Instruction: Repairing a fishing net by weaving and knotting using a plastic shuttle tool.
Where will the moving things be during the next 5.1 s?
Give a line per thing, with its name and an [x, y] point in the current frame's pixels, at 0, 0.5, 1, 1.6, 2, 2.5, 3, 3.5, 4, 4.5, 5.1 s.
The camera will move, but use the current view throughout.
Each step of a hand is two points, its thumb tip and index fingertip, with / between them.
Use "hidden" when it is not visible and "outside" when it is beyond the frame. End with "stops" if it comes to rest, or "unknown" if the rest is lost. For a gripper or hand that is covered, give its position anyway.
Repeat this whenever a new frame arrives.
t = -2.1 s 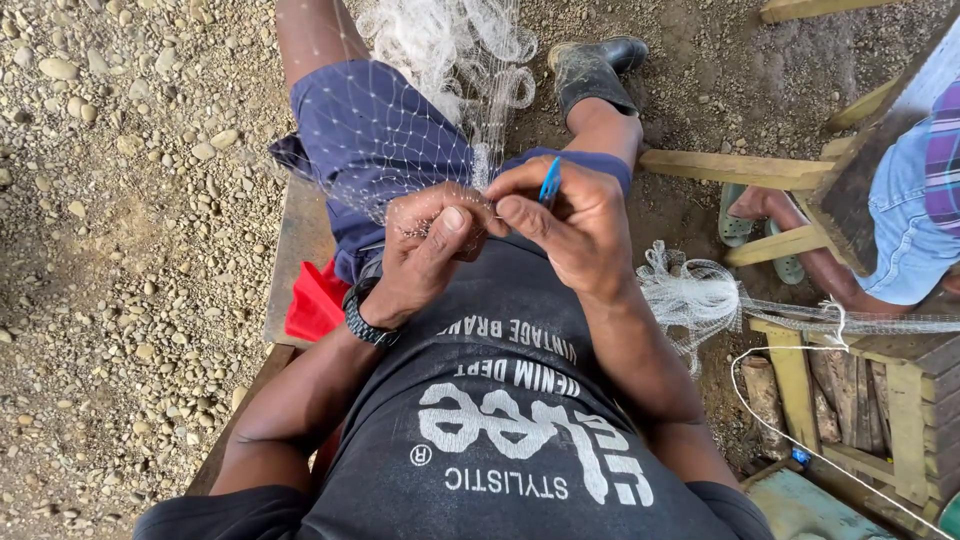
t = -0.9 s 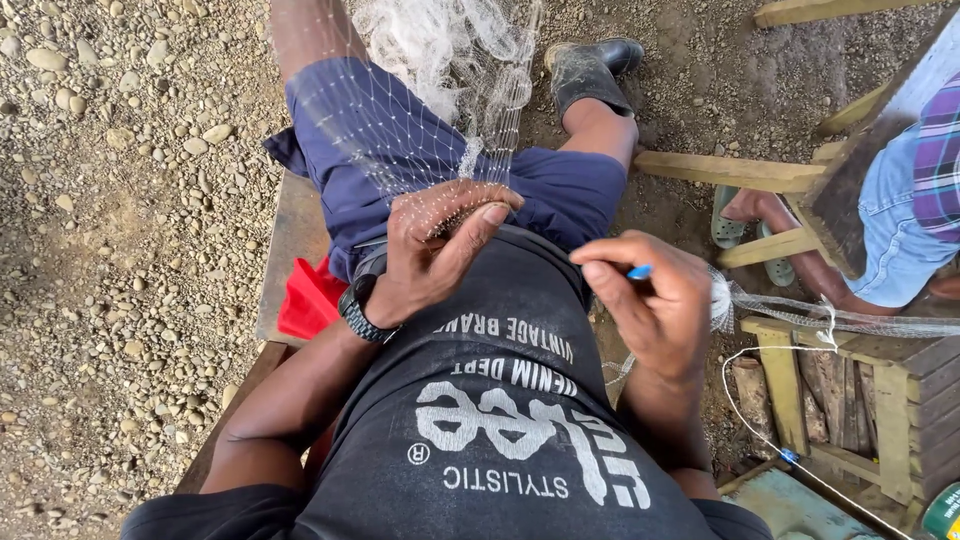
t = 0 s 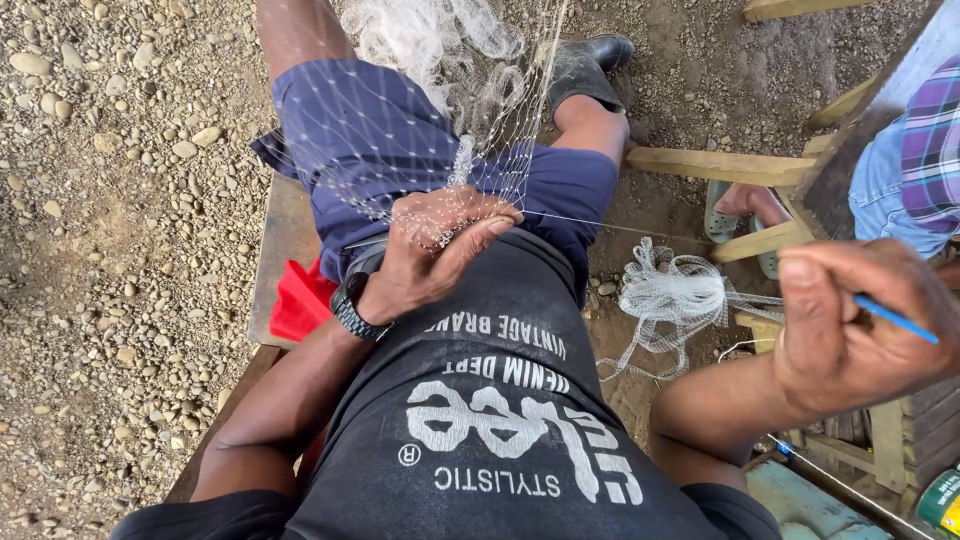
blue plastic netting shuttle: [885, 314] [829, 288] [753, 265] [420, 437] [646, 140] [535, 189] [464, 213] [798, 390] [663, 323] [618, 331] [603, 352]
white mesh fishing net: [427, 131] [416, 125] [383, 103] [436, 116] [408, 114] [412, 115] [416, 114] [416, 109] [415, 109] [461, 106] [425, 82]
left hand: [503, 227]/[510, 208] [480, 208]/[486, 203] [423, 192]/[451, 175] [496, 219]/[500, 195] [474, 208]/[480, 204] [485, 209]/[484, 198] [486, 201]/[482, 206] [499, 204]/[496, 185] [499, 189]/[500, 175] [523, 199]/[525, 195] [472, 149]/[487, 149]
right hand: [794, 254]/[804, 245] [772, 227]/[771, 212] [691, 226]/[693, 221] [418, 459]/[384, 349] [642, 157]/[635, 117] [539, 189]/[536, 170] [477, 216]/[459, 184] [804, 408]/[817, 351] [640, 304]/[624, 290] [609, 313]/[586, 298] [575, 324]/[549, 307]

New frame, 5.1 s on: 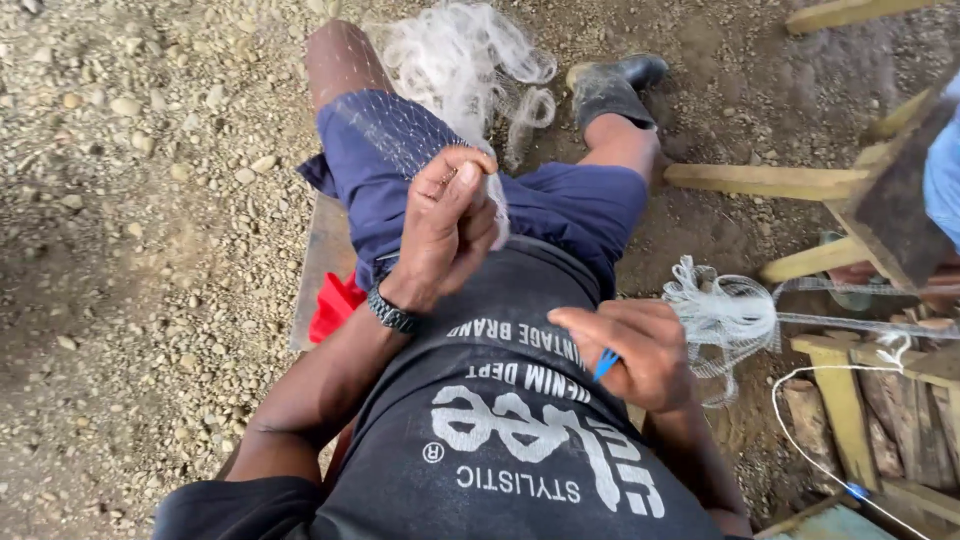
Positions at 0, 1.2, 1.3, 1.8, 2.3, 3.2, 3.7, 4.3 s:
blue plastic netting shuttle: [606, 363] [574, 335] [561, 340] [565, 278] [599, 154] [608, 150] [586, 151] [557, 169]
white mesh fishing net: [435, 112] [414, 120] [413, 120] [429, 125] [445, 118] [449, 99] [438, 116] [427, 126]
left hand: [478, 171]/[492, 170] [468, 178]/[477, 158] [473, 179]/[478, 159] [515, 206]/[510, 196] [537, 189]/[532, 176] [481, 138]/[510, 125] [503, 173]/[515, 164] [498, 196]/[502, 186]
right hand: [578, 336]/[553, 319] [542, 313]/[519, 300] [531, 320]/[504, 305] [537, 273]/[520, 247] [534, 155]/[534, 155] [557, 157]/[548, 162] [537, 160]/[531, 165] [566, 162]/[514, 164]

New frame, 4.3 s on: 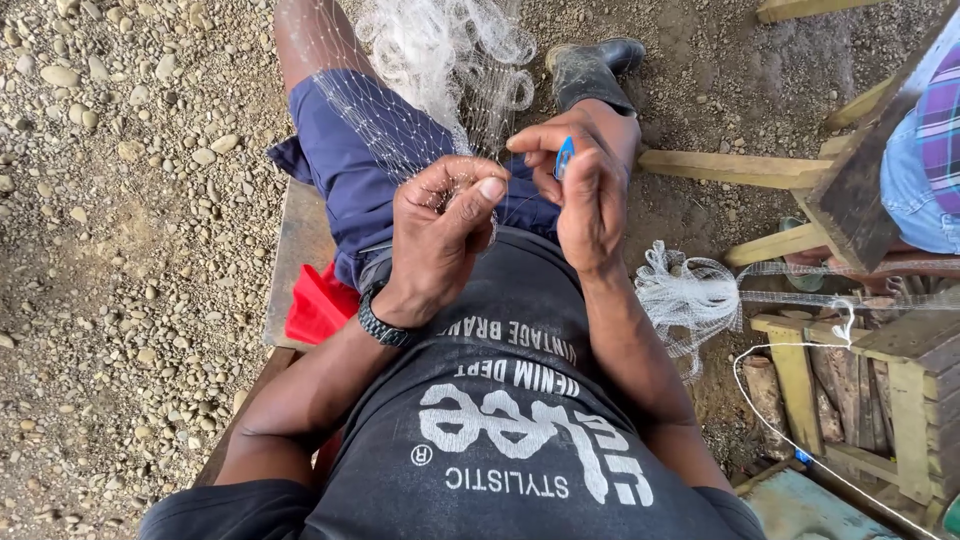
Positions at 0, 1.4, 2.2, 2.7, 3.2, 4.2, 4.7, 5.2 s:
blue plastic netting shuttle: [564, 158] [686, 250] [612, 310] [612, 295] [581, 297] [431, 359] [599, 143] [574, 185]
white mesh fishing net: [425, 108] [415, 116] [418, 114] [412, 119] [420, 118] [438, 134] [410, 128] [404, 121]
left hand: [500, 185]/[504, 175] [486, 186]/[492, 177] [489, 190]/[491, 178] [496, 199]/[494, 181] [501, 200]/[498, 188] [506, 219]/[509, 205] [491, 208]/[492, 202] [487, 197]/[487, 192]
right hand: [577, 151]/[516, 150] [663, 257]/[665, 217] [605, 302]/[577, 287] [597, 293]/[574, 276] [575, 298]/[549, 283] [421, 400]/[401, 300] [566, 152]/[566, 130] [565, 177]/[564, 176]

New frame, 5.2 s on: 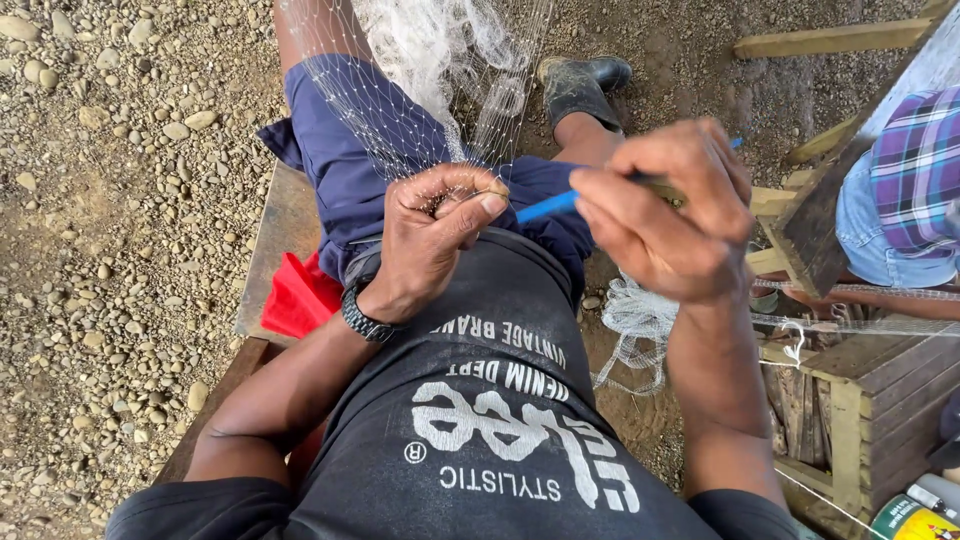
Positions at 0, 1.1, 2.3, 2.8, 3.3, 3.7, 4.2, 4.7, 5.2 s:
blue plastic netting shuttle: [593, 192] [606, 315] [589, 271] [583, 272] [609, 321] [619, 340] [615, 326] [606, 312] [598, 311]
white mesh fishing net: [425, 114] [436, 109] [413, 82] [404, 83] [416, 85] stops
left hand: [500, 198]/[500, 192] [503, 196]/[506, 176] [455, 144]/[474, 139] [452, 160]/[479, 164] [451, 149]/[489, 155] [471, 165]/[493, 159] [451, 146]/[493, 148] stops
right hand: [584, 184]/[583, 183] [584, 292]/[567, 275] [561, 243]/[543, 226] [555, 240]/[536, 226] [574, 288]/[556, 273] [580, 309]/[560, 295] [574, 297]/[557, 281] [570, 286]/[551, 267] [561, 287]/[542, 272]

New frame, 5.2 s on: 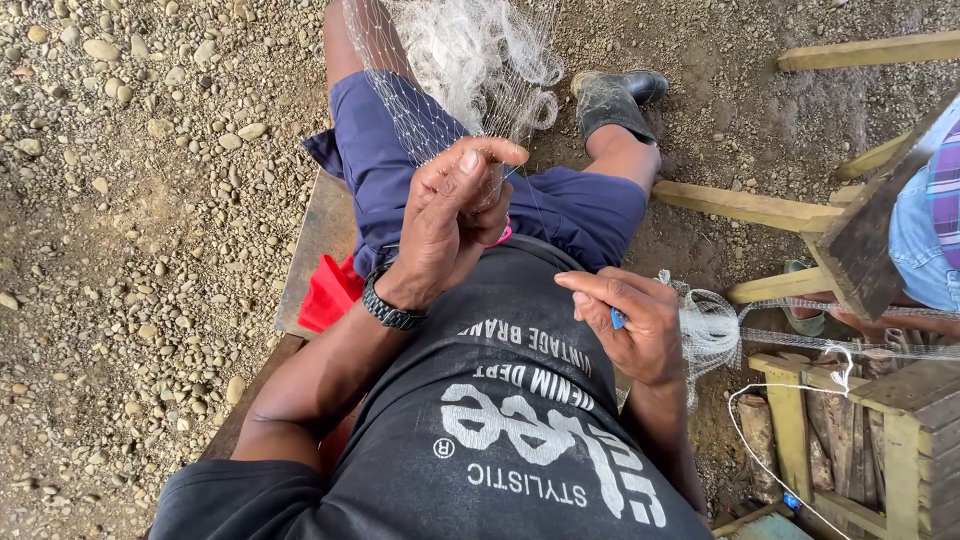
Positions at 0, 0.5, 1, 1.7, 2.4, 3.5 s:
blue plastic netting shuttle: [617, 318] [612, 319] [620, 338] [696, 283] [581, 196] [511, 364]
white mesh fishing net: [447, 96] [448, 97] [456, 99] [443, 94] [451, 99] [470, 110]
left hand: [476, 156]/[518, 155] [474, 158]/[511, 158] [509, 183]/[518, 158] [493, 169]/[512, 147] [482, 162]/[513, 155] [532, 211]/[534, 180]
right hand: [580, 293]/[562, 278] [575, 295]/[556, 280] [581, 312]/[560, 297] [652, 259]/[631, 226] [595, 199]/[586, 171] [520, 365]/[494, 324]

